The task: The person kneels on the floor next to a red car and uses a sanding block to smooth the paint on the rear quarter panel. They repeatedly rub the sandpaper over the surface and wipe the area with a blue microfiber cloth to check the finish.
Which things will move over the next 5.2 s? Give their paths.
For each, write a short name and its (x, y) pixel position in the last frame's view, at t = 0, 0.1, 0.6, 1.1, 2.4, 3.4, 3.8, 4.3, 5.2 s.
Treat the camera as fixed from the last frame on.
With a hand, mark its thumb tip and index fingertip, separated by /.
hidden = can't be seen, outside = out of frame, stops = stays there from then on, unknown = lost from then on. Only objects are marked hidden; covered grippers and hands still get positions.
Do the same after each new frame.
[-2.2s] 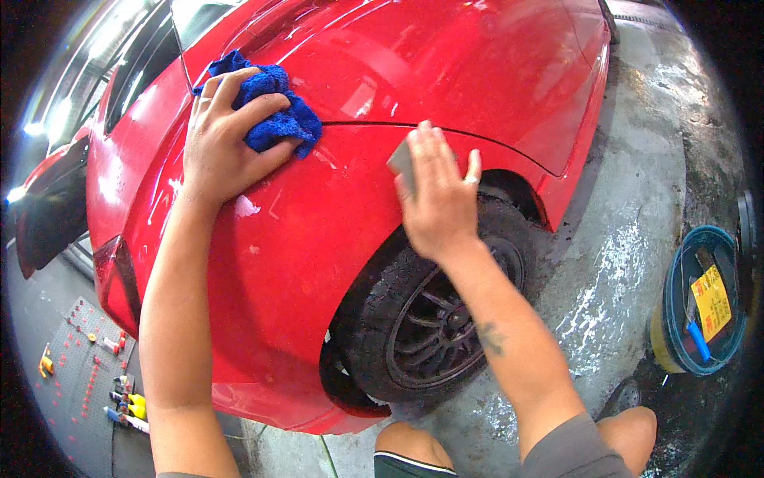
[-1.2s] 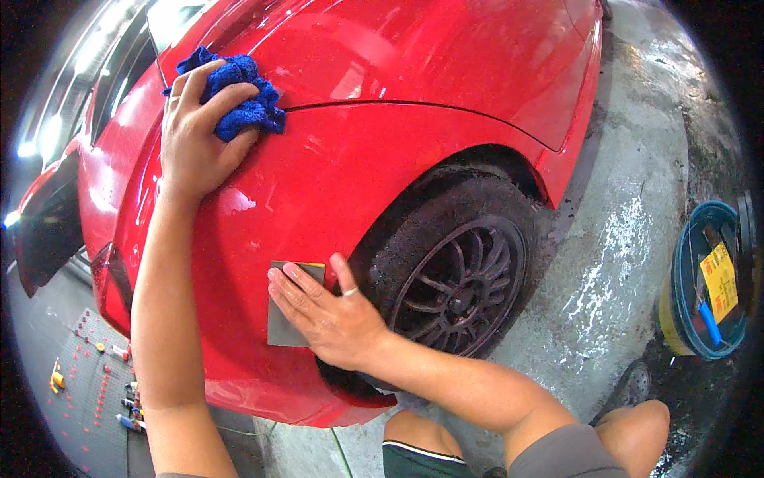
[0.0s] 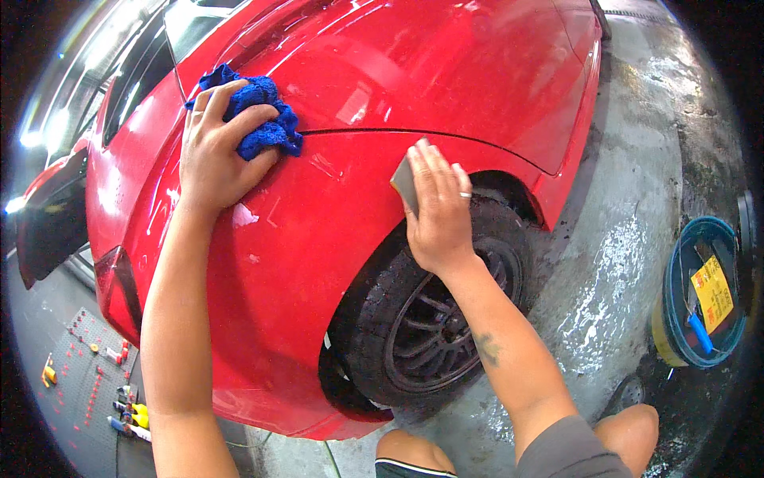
gray sandpaper sanding block: (407, 182) (400, 181) (369, 189) (328, 210) (289, 312) (396, 197) (348, 279) (319, 336) (410, 211)
left hand: (264, 146)/(271, 111) (265, 146)/(273, 110) (263, 147)/(271, 108) (257, 148)/(264, 112) (265, 144)/(276, 108) (259, 140)/(270, 106) (258, 141)/(267, 106) (262, 142)/(288, 98) (257, 139)/(277, 98)
right hand: (405, 199)/(417, 147) (390, 205)/(399, 153) (377, 208)/(379, 151) (340, 231)/(329, 176) (308, 312)/(285, 270) (396, 215)/(405, 169) (356, 298)/(352, 253) (340, 329)/(326, 291) (410, 233)/(413, 188)

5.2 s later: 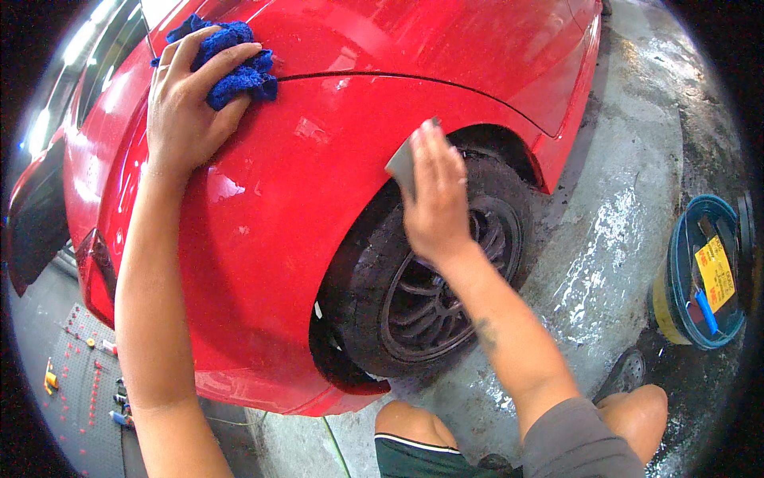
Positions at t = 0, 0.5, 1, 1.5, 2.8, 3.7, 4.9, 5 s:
blue microfiber cloth: (229, 62) (225, 67) (226, 68) (229, 58) (235, 57) (227, 69) (416, 32) (415, 26)
gray sandpaper sanding block: (405, 164) (399, 163) (387, 175) (490, 123) (482, 119) (445, 125) (545, 139) (536, 122)
left hand: (232, 92)/(253, 44) (226, 95)/(246, 47) (226, 98)/(245, 49) (230, 97)/(251, 46) (237, 94)/(255, 47) (224, 102)/(242, 52) (429, 75)/(430, 51) (424, 67)/(425, 41)
right hand: (405, 188)/(408, 139) (394, 199)/(400, 148) (404, 176)/(417, 137) (477, 131)/(490, 111) (453, 128)/(478, 100) (442, 140)/(464, 107) (547, 133)/(539, 126) (534, 124)/(532, 117)

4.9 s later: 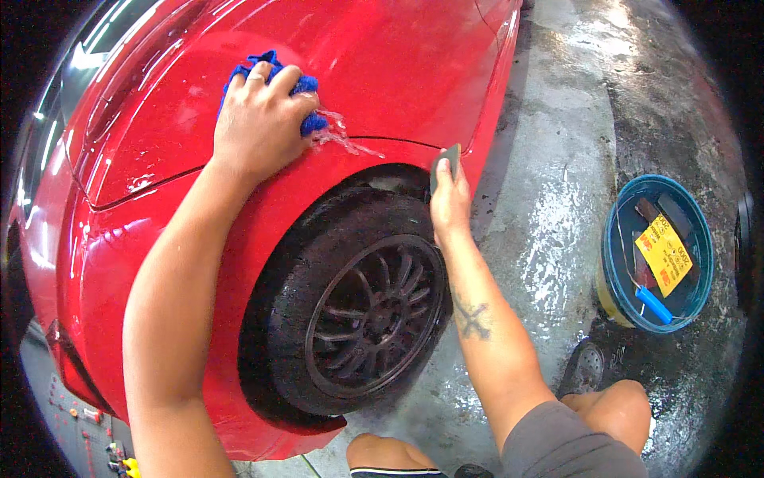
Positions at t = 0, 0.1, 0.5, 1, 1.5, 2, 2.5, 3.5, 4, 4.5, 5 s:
blue microfiber cloth: (286, 90) (286, 82) (204, 110) (211, 102) (215, 101) (218, 98) (219, 97) (215, 101) (222, 95) (219, 96) (213, 102)
gray sandpaper sanding block: (448, 164) (434, 148) (261, 220) (452, 178) (445, 183) (447, 199) (437, 199) (293, 212) (316, 190) (337, 171) (356, 154)
left hand: (305, 132)/(302, 107) (301, 124)/(298, 96) (215, 146)/(207, 128) (226, 140)/(222, 112) (227, 135)/(221, 116) (228, 137)/(223, 112) (230, 134)/(225, 109) (225, 132)/(219, 113) (232, 133)/(225, 107) (227, 128)/(221, 108) (221, 133)/(217, 114)
right hand: (446, 158)/(442, 150) (429, 153)/(432, 142) (262, 239)/(280, 182) (447, 174)/(449, 165) (441, 189)/(456, 187) (449, 190)/(440, 173) (458, 182)/(434, 172) (309, 222)/(308, 187) (403, 168)/(408, 151) (376, 164)/(381, 150) (366, 167)/(375, 147)

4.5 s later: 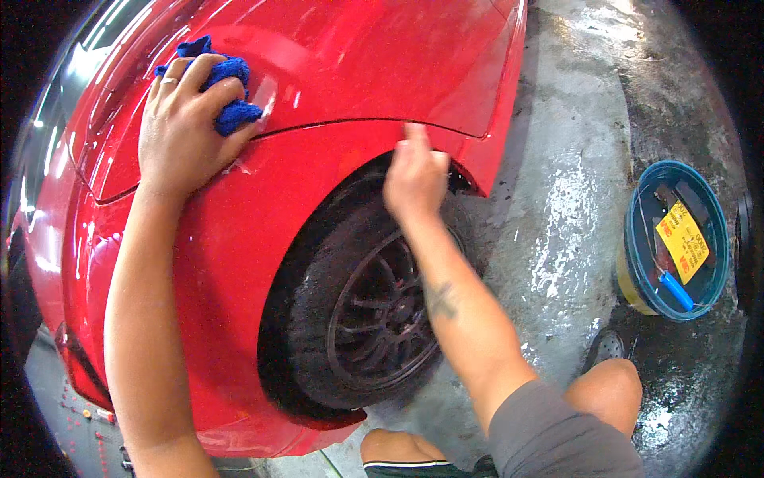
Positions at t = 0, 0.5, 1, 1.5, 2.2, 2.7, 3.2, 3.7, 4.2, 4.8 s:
blue microfiber cloth: (227, 81) (220, 89) (224, 85) (225, 86) (223, 88) (227, 85) (223, 88) (226, 87) (226, 84) (248, 59)
gray sandpaper sanding block: (353, 157) (371, 140) (434, 139) (426, 138) (415, 137) (464, 133) (455, 151) (458, 152) (466, 159) (477, 169)
left hand: (237, 114)/(230, 94) (230, 121)/(225, 100) (230, 118)/(224, 98) (230, 115)/(222, 98) (228, 118)/(220, 103) (230, 118)/(224, 99) (231, 115)/(222, 97) (233, 115)/(226, 99) (231, 116)/(225, 97) (261, 84)/(253, 61)
right hand: (394, 148)/(398, 134) (383, 152)/(391, 132) (427, 149)/(428, 135) (435, 148)/(441, 133) (421, 148)/(425, 134) (455, 142)/(457, 137) (453, 151)/(459, 140) (453, 145)/(460, 136) (433, 166)/(437, 146) (473, 163)/(484, 161)

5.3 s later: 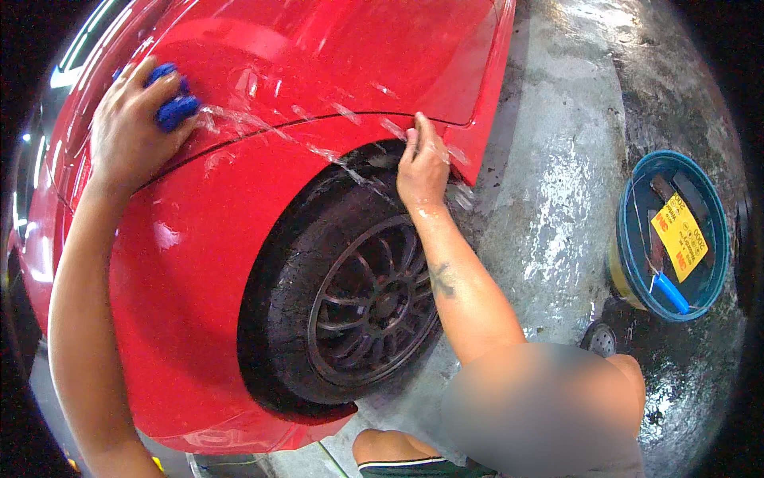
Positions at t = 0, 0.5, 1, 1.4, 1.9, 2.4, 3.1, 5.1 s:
blue microfiber cloth: (168, 93) (127, 131) (128, 128) (128, 132) (128, 125) (130, 125) (141, 121) (138, 112)
gray sandpaper sanding block: (418, 131) (354, 156) (342, 153) (385, 139) (437, 124) (418, 127) (239, 322) (235, 223)
left hand: (178, 115)/(168, 85) (145, 142)/(128, 134) (146, 141)/(128, 133) (142, 140)/(128, 129) (141, 137)/(127, 127) (149, 142)/(133, 126) (155, 135)/(139, 116) (163, 136)/(146, 105)
right hand: (412, 131)/(422, 116) (353, 175)/(369, 139) (347, 158)/(371, 131) (383, 138)/(401, 128) (413, 126)/(427, 121) (403, 132)/(411, 122) (261, 305)/(244, 260) (249, 229)/(239, 173)

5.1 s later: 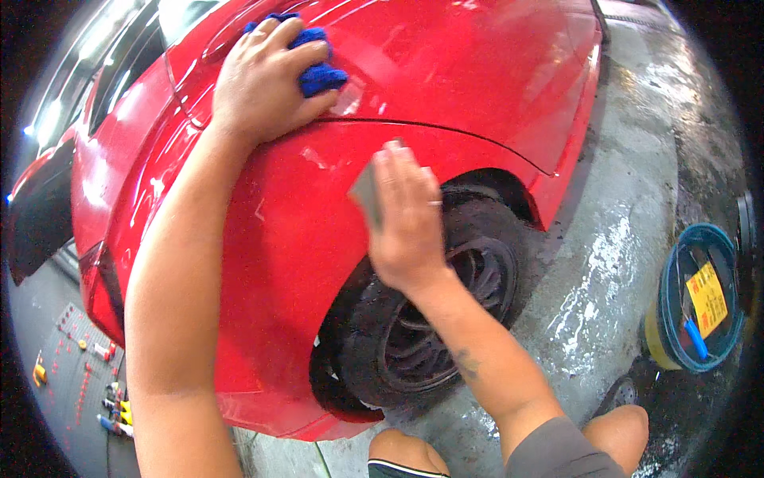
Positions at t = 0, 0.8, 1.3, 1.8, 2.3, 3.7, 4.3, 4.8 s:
blue microfiber cloth: (307, 55) (293, 57) (302, 58) (295, 58) (307, 66) (295, 61) (295, 63) (320, 71)
gray sandpaper sanding block: (369, 194) (383, 158) (477, 162) (333, 224) (359, 216) (384, 167) (371, 234) (481, 157)
left hand: (322, 88)/(319, 52) (306, 89)/(304, 57) (307, 92)/(305, 57) (308, 89)/(304, 55) (316, 84)/(306, 61) (306, 86)/(302, 59) (305, 86)/(302, 56) (324, 83)/(311, 60)
right hand: (377, 204)/(391, 150) (386, 175)/(411, 131) (459, 174)/(479, 148) (358, 234)/(358, 180) (362, 229)/(370, 177) (399, 183)/(426, 141) (388, 239)/(396, 195) (471, 170)/(481, 143)

